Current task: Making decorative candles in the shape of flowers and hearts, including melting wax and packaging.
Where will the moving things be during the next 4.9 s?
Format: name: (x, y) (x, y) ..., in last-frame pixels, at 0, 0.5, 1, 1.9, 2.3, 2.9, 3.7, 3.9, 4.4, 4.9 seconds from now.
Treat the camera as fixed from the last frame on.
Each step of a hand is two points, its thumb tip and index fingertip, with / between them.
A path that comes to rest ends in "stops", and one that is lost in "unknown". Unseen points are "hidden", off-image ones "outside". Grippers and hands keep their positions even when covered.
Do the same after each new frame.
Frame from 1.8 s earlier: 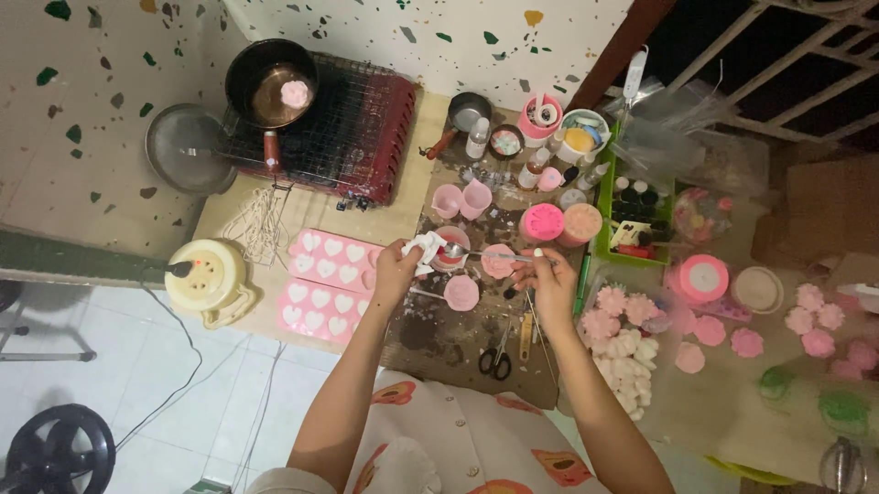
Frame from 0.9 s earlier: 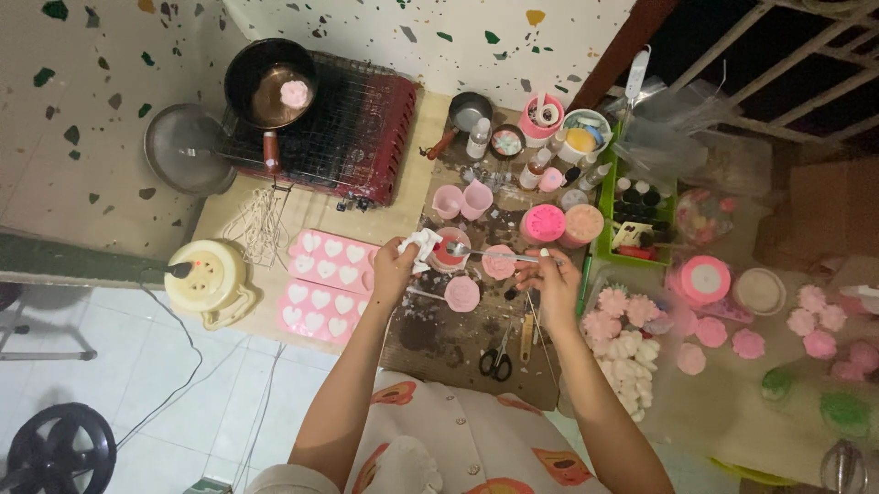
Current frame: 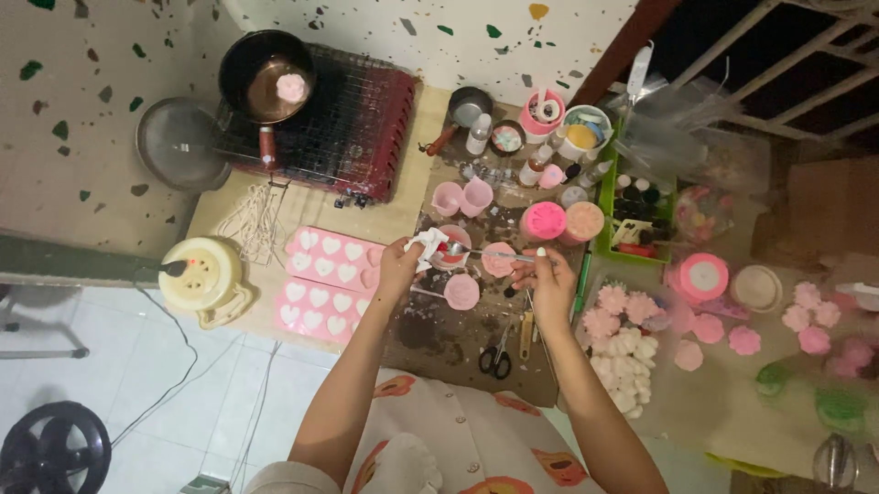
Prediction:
crumpled white tissue: (427, 246) (428, 245) (429, 246) (374, 291) (384, 288) (384, 291) (381, 300) (383, 299) (361, 304) (359, 295)
small red dye bottle: hidden hidden hidden (382, 279) (393, 276) (390, 277) (387, 287) (391, 284) (366, 292) (363, 283)
long metal spoon: (489, 252) (494, 254) (493, 255) (455, 250) (453, 243) (477, 233) (454, 241) (453, 248) (471, 259) (477, 244)
left hand: (421, 243)/(427, 244) (423, 241)/(428, 244) (425, 242)/(428, 245) (366, 281)/(380, 283) (377, 281)/(391, 283) (375, 283)/(387, 285) (373, 295)/(385, 298) (375, 292)/(388, 295) (354, 299)/(366, 301) (354, 290)/(365, 289)
right hand: (543, 253)/(528, 253) (548, 255)/(533, 255) (544, 257)/(529, 256) (462, 253)/(455, 246) (459, 244)/(452, 237) (495, 233)/(491, 224) (456, 247)/(450, 240) (461, 248)/(458, 246) (504, 284)/(496, 269) (517, 285)/(511, 269)

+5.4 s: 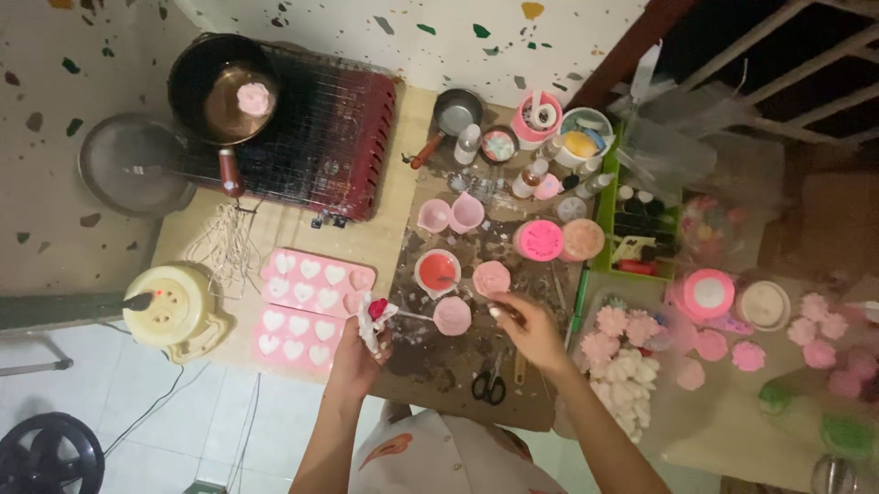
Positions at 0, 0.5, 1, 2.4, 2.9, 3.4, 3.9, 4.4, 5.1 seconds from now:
crumpled white tissue: (372, 324) (432, 356) (490, 365) (572, 298) (388, 324) (367, 371) (316, 371) (305, 354) (300, 365)
small red dye bottle: (378, 310) (442, 342) (508, 364) (684, 233) hidden hidden hidden hidden hidden
small black bottle cap: (505, 333) (515, 348) (527, 367) (702, 238) hidden hidden hidden hidden hidden
long metal spoon: (468, 290) (469, 284) (469, 284) (469, 284) (469, 284) (451, 274) (429, 294) (452, 328) (516, 321)
left hand: (366, 314)/(379, 318) (420, 344)/(437, 346) (481, 363)/(494, 348) (565, 298)/(554, 279) (368, 317)/(386, 303) (344, 355)/(357, 357) (293, 358)/(303, 357) (283, 340)/(291, 338) (281, 346)/(288, 345)
right hand: (504, 309)/(499, 294) (513, 326)/(507, 309) (540, 377)/(536, 358) (693, 240)/(704, 227) (674, 237)/(678, 234) (454, 275)/(451, 261) (439, 292)/(434, 280) (484, 373)/(473, 354) (499, 332)/(503, 317)

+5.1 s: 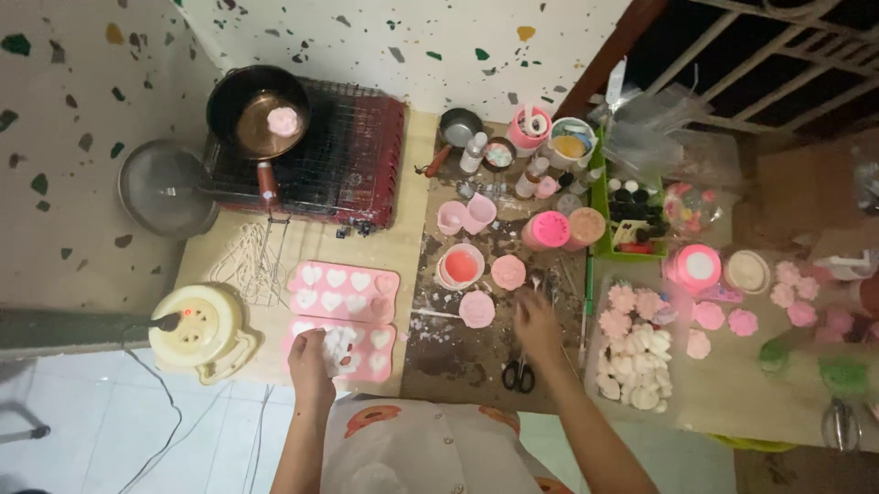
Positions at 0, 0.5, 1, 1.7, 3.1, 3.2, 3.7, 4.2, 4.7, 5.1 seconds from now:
crumpled white tissue: (339, 349) (343, 376) (381, 380) (383, 373) (499, 300) (499, 302) (501, 305) (502, 316) (403, 316) (354, 337)
translucent pink pouring cup with handle: (460, 265) (459, 260) (450, 258) (489, 277) (568, 281) (567, 282) (571, 286) (562, 275) (555, 295) (523, 319)
left hand: (320, 330)/(325, 331) (324, 360)/(328, 360) (361, 365)/(363, 365) (364, 356)/(367, 356) (505, 249)/(524, 255) (505, 251)/(525, 257) (508, 255)/(528, 259) (510, 268)/(523, 276) (390, 284)/(411, 278) (338, 312)/(360, 301)
right hand: (519, 306)/(520, 292) (475, 259)/(462, 241) (462, 254)/(459, 247) (516, 276)/(516, 267) (593, 312)/(612, 270) (593, 312)/(614, 274) (595, 310)/(619, 276) (594, 294)/(606, 280) (577, 305)/(580, 295) (541, 324)/(540, 317)

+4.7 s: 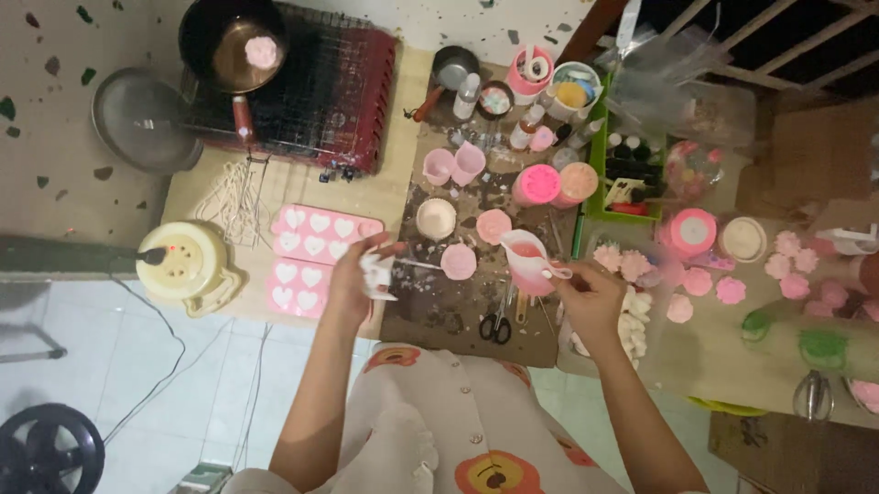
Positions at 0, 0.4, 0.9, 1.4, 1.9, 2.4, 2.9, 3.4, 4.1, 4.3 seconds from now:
crumpled white tissue: (376, 274) (326, 293) (321, 298) (319, 298) (319, 296) (321, 298) (327, 297) (339, 293) (349, 301) (347, 300)
translucent pink pouring cup with handle: (527, 262) (499, 284) (496, 287) (498, 287) (497, 286) (498, 288) (498, 285) (511, 266) (523, 247) (524, 246)
left hand: (363, 242)/(386, 237) (310, 267)/(333, 257) (305, 271)/(330, 261) (303, 272)/(327, 262) (304, 271)/(327, 261) (303, 273)/(328, 263) (312, 271)/(335, 261) (323, 266)/(345, 258) (334, 271)/(356, 264) (332, 272)/(355, 264)
right hand: (551, 273)/(556, 264) (519, 290)/(518, 282) (509, 292)/(514, 285) (510, 291)/(513, 282) (509, 290)/(513, 282) (509, 291)/(513, 283) (509, 289)/(513, 281) (526, 270)/(533, 266) (535, 247)/(539, 242) (536, 245)/(539, 241)

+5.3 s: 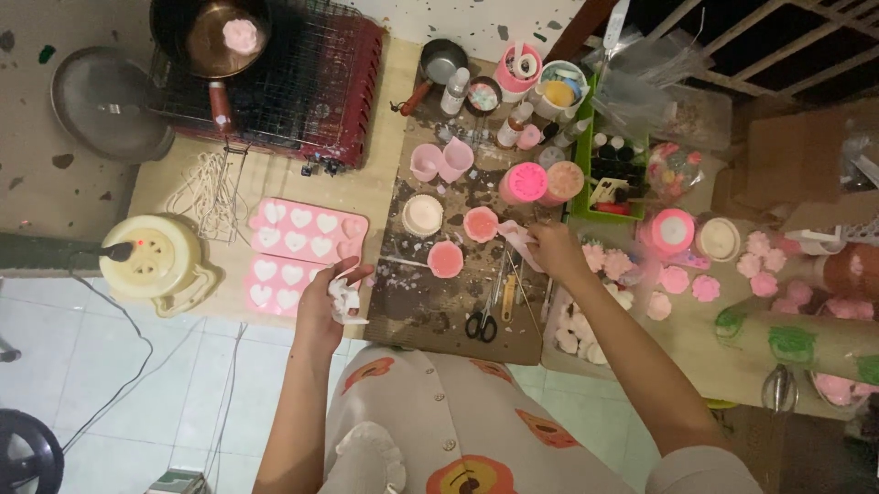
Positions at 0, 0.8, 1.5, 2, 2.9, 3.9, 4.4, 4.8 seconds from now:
crumpled white tissue: (345, 298) (344, 298) (345, 297) (344, 282) (296, 281) (301, 283) (296, 285) (284, 289)
translucent pink pouring cup with handle: (521, 243) (521, 239) (522, 236) (486, 211) (397, 103) outside outside (392, 114)
left hand: (329, 268)/(355, 261) (330, 270)/(355, 262) (328, 270)/(353, 261) (335, 287)/(344, 267) (291, 289)/(306, 294) (293, 292)/(307, 289) (288, 295)/(301, 290) (275, 297)/(288, 295)
right hand: (531, 244)/(532, 236) (529, 240)/(531, 231) (536, 239)/(546, 235) (509, 228)/(519, 227) (416, 87)/(424, 68) outside outside (407, 99)/(415, 97)

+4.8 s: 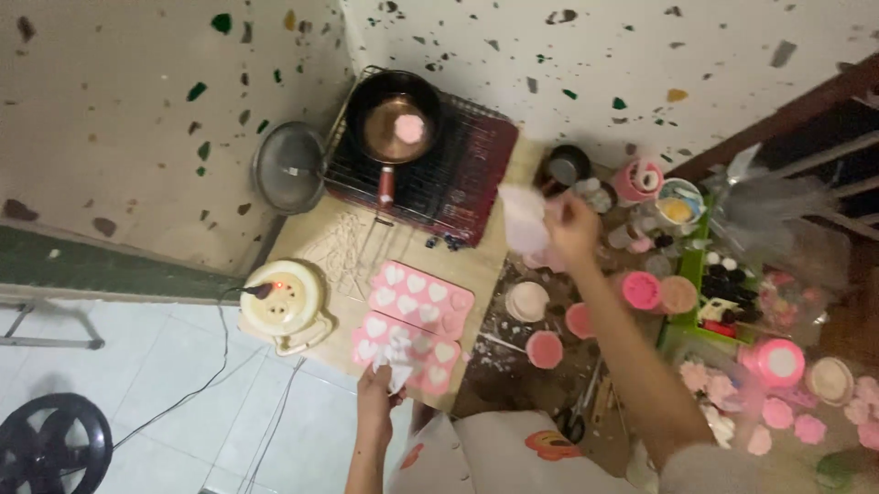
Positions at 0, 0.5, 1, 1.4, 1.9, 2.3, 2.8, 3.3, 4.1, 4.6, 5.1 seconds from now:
crumpled white tissue: (396, 360) (443, 357) (512, 391) (577, 451) (596, 456) (598, 472) (609, 487) outside (602, 485) (621, 390) (685, 403)
translucent pink pouring cup with handle: (525, 220) (526, 302) (553, 308) stops
left hand: (387, 366)/(397, 366) (426, 357)/(432, 365) (491, 387)/(496, 402) (564, 436)/(563, 443) (567, 444)/(564, 446) (582, 455)/(570, 462) (606, 491)/(605, 481) outside (590, 484)/(592, 480) (612, 392)/(605, 383) (698, 445)/(687, 434)
right hand: (543, 211)/(550, 210) (542, 306)/(549, 305) (520, 411)/(520, 385) (580, 455)/(579, 441) (613, 470)/(611, 445) (605, 476)/(606, 475) (612, 483)/(609, 478) outside outside outside outside

